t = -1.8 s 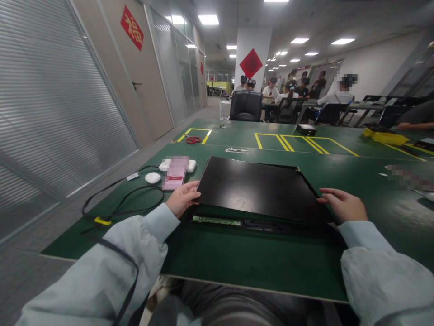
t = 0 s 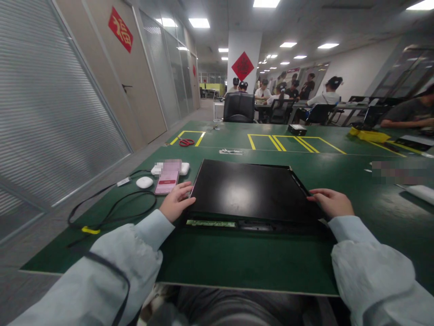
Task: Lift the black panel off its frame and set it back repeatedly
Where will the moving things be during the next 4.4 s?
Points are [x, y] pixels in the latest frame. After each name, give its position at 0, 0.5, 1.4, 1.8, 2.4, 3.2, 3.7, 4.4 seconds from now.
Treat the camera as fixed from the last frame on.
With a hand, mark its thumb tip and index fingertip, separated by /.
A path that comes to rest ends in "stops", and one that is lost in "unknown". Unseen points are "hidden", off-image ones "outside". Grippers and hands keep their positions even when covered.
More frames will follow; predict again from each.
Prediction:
left hand: [198, 200]/[195, 191] [200, 205]/[196, 197] [197, 205]/[197, 198] [196, 205]/[197, 198] [196, 204]/[197, 196] [192, 203]/[199, 189] [192, 193]/[192, 180] [198, 189]/[199, 185]
right hand: [315, 195]/[309, 193] [316, 196]/[310, 194] [315, 196]/[309, 194] [315, 196]/[310, 194] [316, 194]/[310, 193] [308, 198]/[308, 195] stops

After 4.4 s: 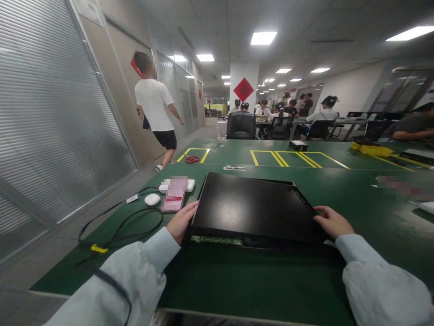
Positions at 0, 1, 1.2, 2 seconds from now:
flat black rectangular panel: [252, 208] [252, 204] [254, 201] [268, 196]
right hand: [313, 215]/[312, 211] [312, 214]/[306, 208] [308, 208]/[306, 207] unknown

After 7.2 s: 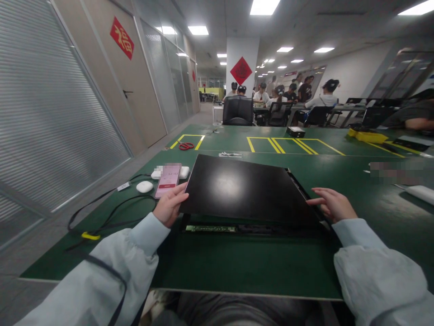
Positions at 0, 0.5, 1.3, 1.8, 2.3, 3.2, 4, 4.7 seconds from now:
left hand: [192, 195]/[195, 183] [197, 198]/[199, 186] [199, 199]/[202, 188] [199, 198]/[202, 190] [201, 199]/[202, 190] [199, 197]/[201, 185] [199, 203]/[198, 189] [201, 203]/[198, 195]

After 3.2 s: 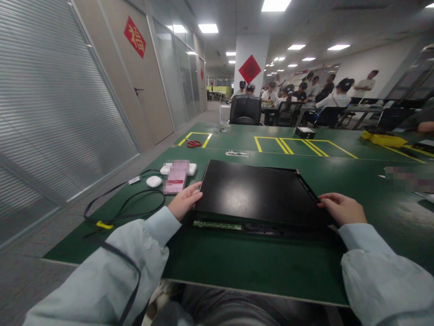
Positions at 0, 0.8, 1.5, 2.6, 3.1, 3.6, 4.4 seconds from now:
left hand: [207, 194]/[208, 183] [207, 200]/[205, 186] [208, 200]/[205, 192] [202, 202]/[206, 190] [201, 197]/[205, 183] [200, 193]/[201, 182] [205, 189]/[204, 182]
right hand: [323, 200]/[319, 199] [322, 200]/[318, 200] [323, 200]/[319, 200] [319, 200]/[317, 198] [314, 201]/[313, 196] stops

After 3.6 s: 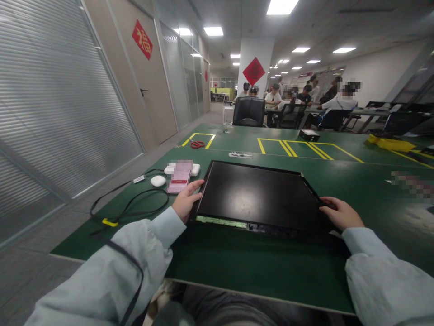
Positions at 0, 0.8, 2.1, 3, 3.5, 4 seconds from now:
flat black rectangular panel: [257, 195] [259, 193] hidden [263, 185] [272, 183] [279, 183]

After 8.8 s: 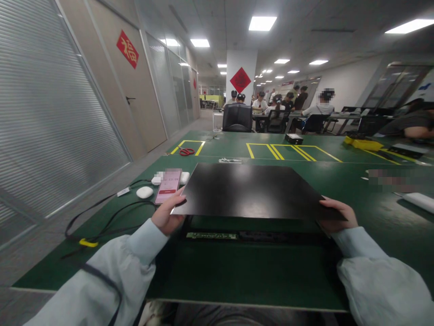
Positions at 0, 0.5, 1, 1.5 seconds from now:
flat black rectangular panel: [251, 190] [239, 189] [244, 195] [246, 198]
left hand: [190, 197]/[193, 180] [188, 195]/[190, 176] [195, 201]/[198, 181] [200, 203]/[203, 186]

